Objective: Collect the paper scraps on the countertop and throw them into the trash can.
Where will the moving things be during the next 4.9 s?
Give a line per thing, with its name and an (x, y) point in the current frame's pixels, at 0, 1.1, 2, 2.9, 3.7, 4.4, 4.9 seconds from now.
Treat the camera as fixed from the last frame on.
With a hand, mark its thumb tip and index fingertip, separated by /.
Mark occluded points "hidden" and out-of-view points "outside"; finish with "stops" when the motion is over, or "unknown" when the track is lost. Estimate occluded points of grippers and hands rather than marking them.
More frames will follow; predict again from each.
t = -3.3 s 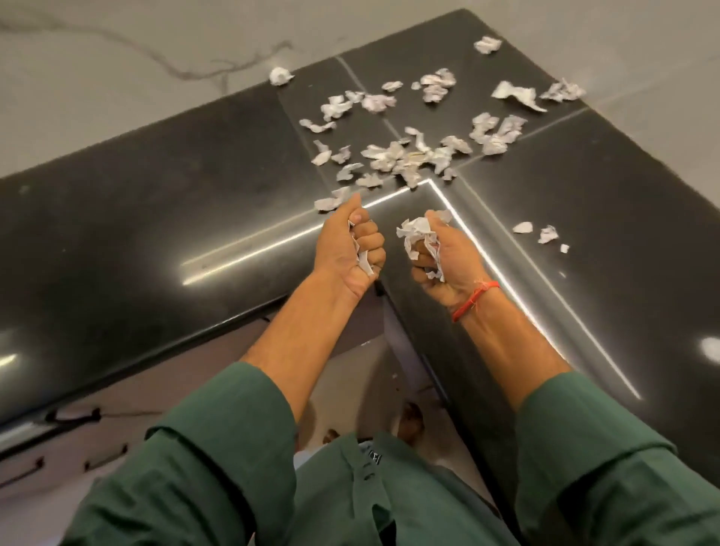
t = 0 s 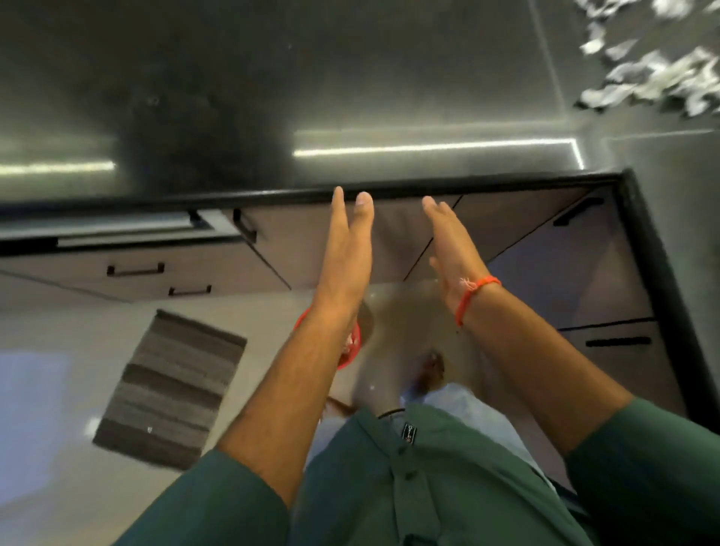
large bunch of paper scraps: (658, 79) (658, 79) (658, 79) (658, 79) (662, 84) (668, 81) (674, 84)
left hand: (364, 195)/(336, 184) outside outside (713, 150)/outside (710, 116)/(707, 35) (707, 84)/(707, 35) (716, 77)/(716, 49)
right hand: (425, 201)/(439, 198) outside outside outside outside outside outside

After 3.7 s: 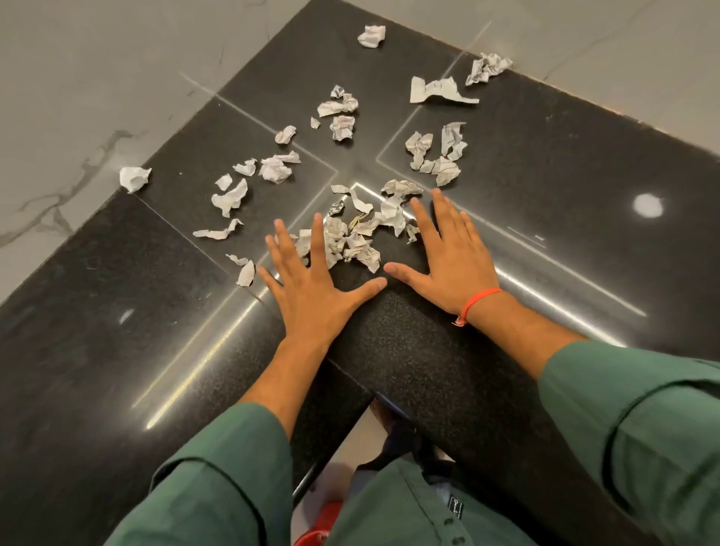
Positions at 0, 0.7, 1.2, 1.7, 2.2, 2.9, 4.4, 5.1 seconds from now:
large bunch of paper scraps: (335, 239) (342, 214) (349, 208) (352, 202) (381, 191) (375, 188) outside outside
small bunch of paper scraps: (398, 205) (393, 207) (390, 199) (388, 188) (446, 195) (440, 202) outside outside
left hand: (387, 279)/(316, 216) (362, 232)/(322, 192) (363, 219)/(342, 187) (362, 219)/(337, 184) (412, 209)/(385, 150) (378, 161)/(361, 198) outside outside
right hand: (387, 263)/(417, 197) (368, 217)/(376, 158) (380, 207)/(379, 190) (396, 192)/(397, 189) (446, 190)/(445, 200) (438, 182)/(439, 212) outside outside

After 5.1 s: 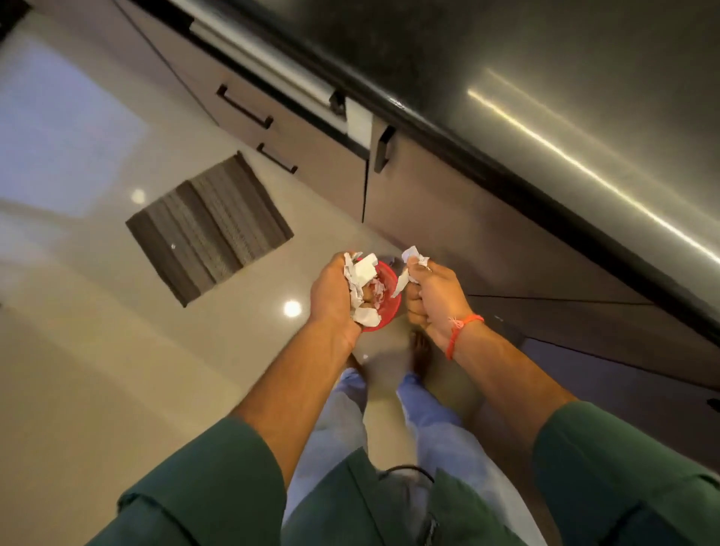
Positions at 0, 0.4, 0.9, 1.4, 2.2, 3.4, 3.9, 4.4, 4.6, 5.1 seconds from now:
large bunch of paper scraps: (362, 286) (350, 298) (370, 299) hidden hidden hidden hidden hidden hidden hidden
small bunch of paper scraps: (409, 268) (375, 289) (373, 285) hidden hidden hidden hidden hidden hidden hidden
left hand: (355, 261)/(361, 270) (336, 279)/(352, 280) (352, 322)/(341, 329) (333, 287)/(349, 297) (378, 259)/(365, 245) unknown
right hand: (412, 258)/(413, 276) (372, 281)/(371, 288) (374, 283)/(374, 290) (360, 271)/(365, 271) (400, 248)/(390, 247) outside outside outside outside outside

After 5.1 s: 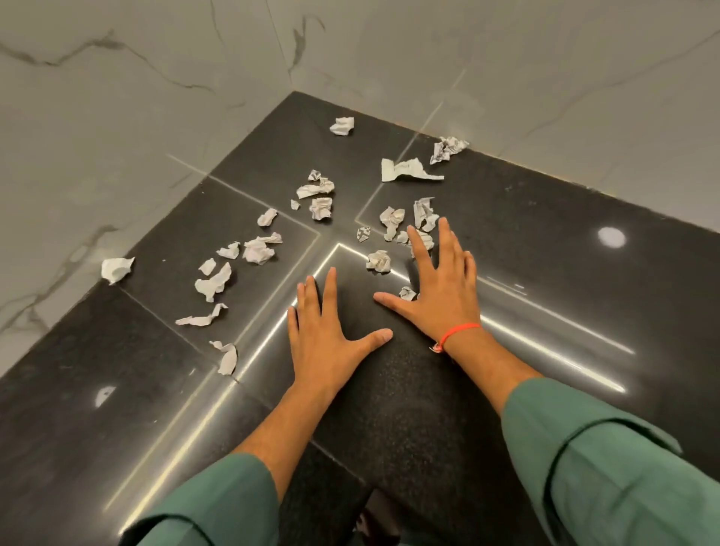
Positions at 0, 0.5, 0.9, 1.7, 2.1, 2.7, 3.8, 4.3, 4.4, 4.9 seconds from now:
bunch of crumpled paper scraps: (409, 223) (394, 224) (390, 229) (479, 215) (479, 215) (477, 215) (465, 257) (414, 315) (399, 322) (291, 433)
paper strip and crumpled scraps: (424, 163) (424, 163) (424, 163) (430, 157) (412, 189) (402, 228) (391, 237) (324, 314) (309, 334) (210, 513)
left hand: (390, 327)/(329, 266) (394, 305)/(333, 248) (389, 289)/(334, 237) (466, 180)/(461, 145) (442, 202)/(432, 176) (427, 254)/(406, 188) (391, 226)/(392, 254) (316, 289)/(307, 312) (298, 311)/(289, 339) (188, 500)/outside
right hand: (378, 293)/(416, 226) (361, 254)/(370, 212) (381, 216)/(393, 225) (476, 170)/(480, 188) (475, 172)/(481, 188) (469, 175)/(479, 189) (457, 223)/(469, 237) (398, 283)/(414, 307) (382, 293)/(400, 319) (259, 404)/(287, 432)

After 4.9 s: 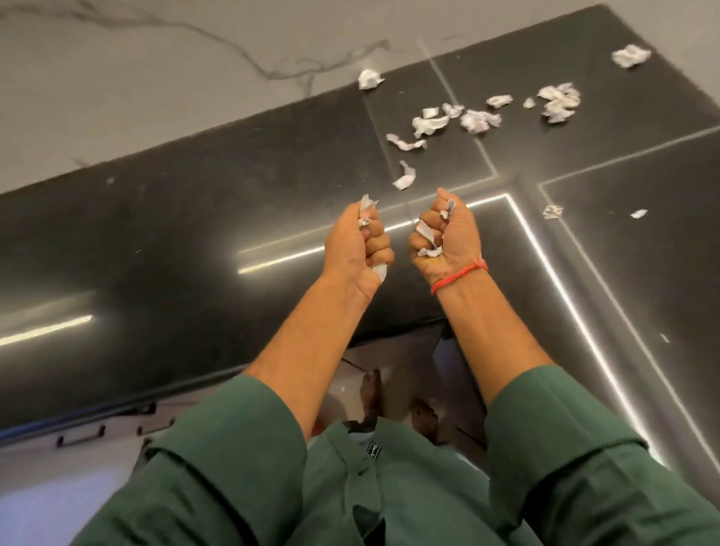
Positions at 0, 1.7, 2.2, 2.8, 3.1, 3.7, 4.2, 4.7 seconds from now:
bunch of crumpled paper scraps: (432, 233) (266, 460) hidden hidden hidden hidden hidden hidden
paper strip and crumpled scraps: (370, 227) (250, 488) hidden hidden hidden hidden hidden hidden
left hand: (370, 206)/(366, 219) (257, 483)/(249, 484) (251, 482)/(281, 468) (159, 525)/(168, 523) (87, 531)/(88, 519) (77, 365)/(45, 330) (281, 224)/(239, 174) (365, 173)/(332, 98)
right hand: (435, 193)/(447, 214) (259, 454)/(254, 459) (258, 441)/(274, 448) (208, 470)/(230, 467) (152, 486)/(179, 458) (177, 315)/(196, 281) (352, 206)/(373, 165) (412, 164)/(451, 116)

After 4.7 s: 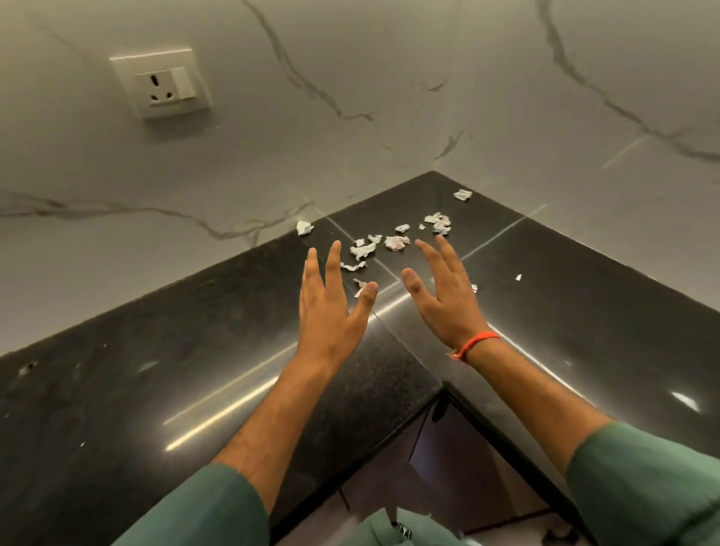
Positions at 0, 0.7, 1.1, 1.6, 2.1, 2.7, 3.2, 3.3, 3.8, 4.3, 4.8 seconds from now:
bunch of white paper scraps: (368, 248) (368, 248) (368, 248) (368, 248) (365, 256) (373, 249) (388, 247) (392, 245) (408, 242) (391, 241) (372, 304)
small bunch of crumpled paper: (438, 223) (438, 223) (438, 223) (438, 223) (438, 223) (426, 225) (436, 218) (442, 214) (448, 212) (451, 238) (430, 297)
left hand: (374, 284)/(336, 240) (388, 290)/(355, 256) (392, 308)/(350, 269) (393, 293)/(349, 258) (393, 269)/(356, 232) (398, 257)/(374, 221) (407, 251)/(389, 215) (411, 248)/(391, 211) (414, 228)/(414, 229) (398, 221)/(390, 236) (367, 273)/(357, 282)
right hand: (406, 271)/(416, 238) (442, 269)/(455, 245) (475, 289)/(503, 261) (438, 280)/(463, 250) (418, 243)/(439, 213) (410, 226)/(414, 216) (423, 206)/(434, 220) (429, 200)/(440, 216) (436, 196)/(446, 211) (448, 214)/(450, 230) (424, 267)/(428, 276)

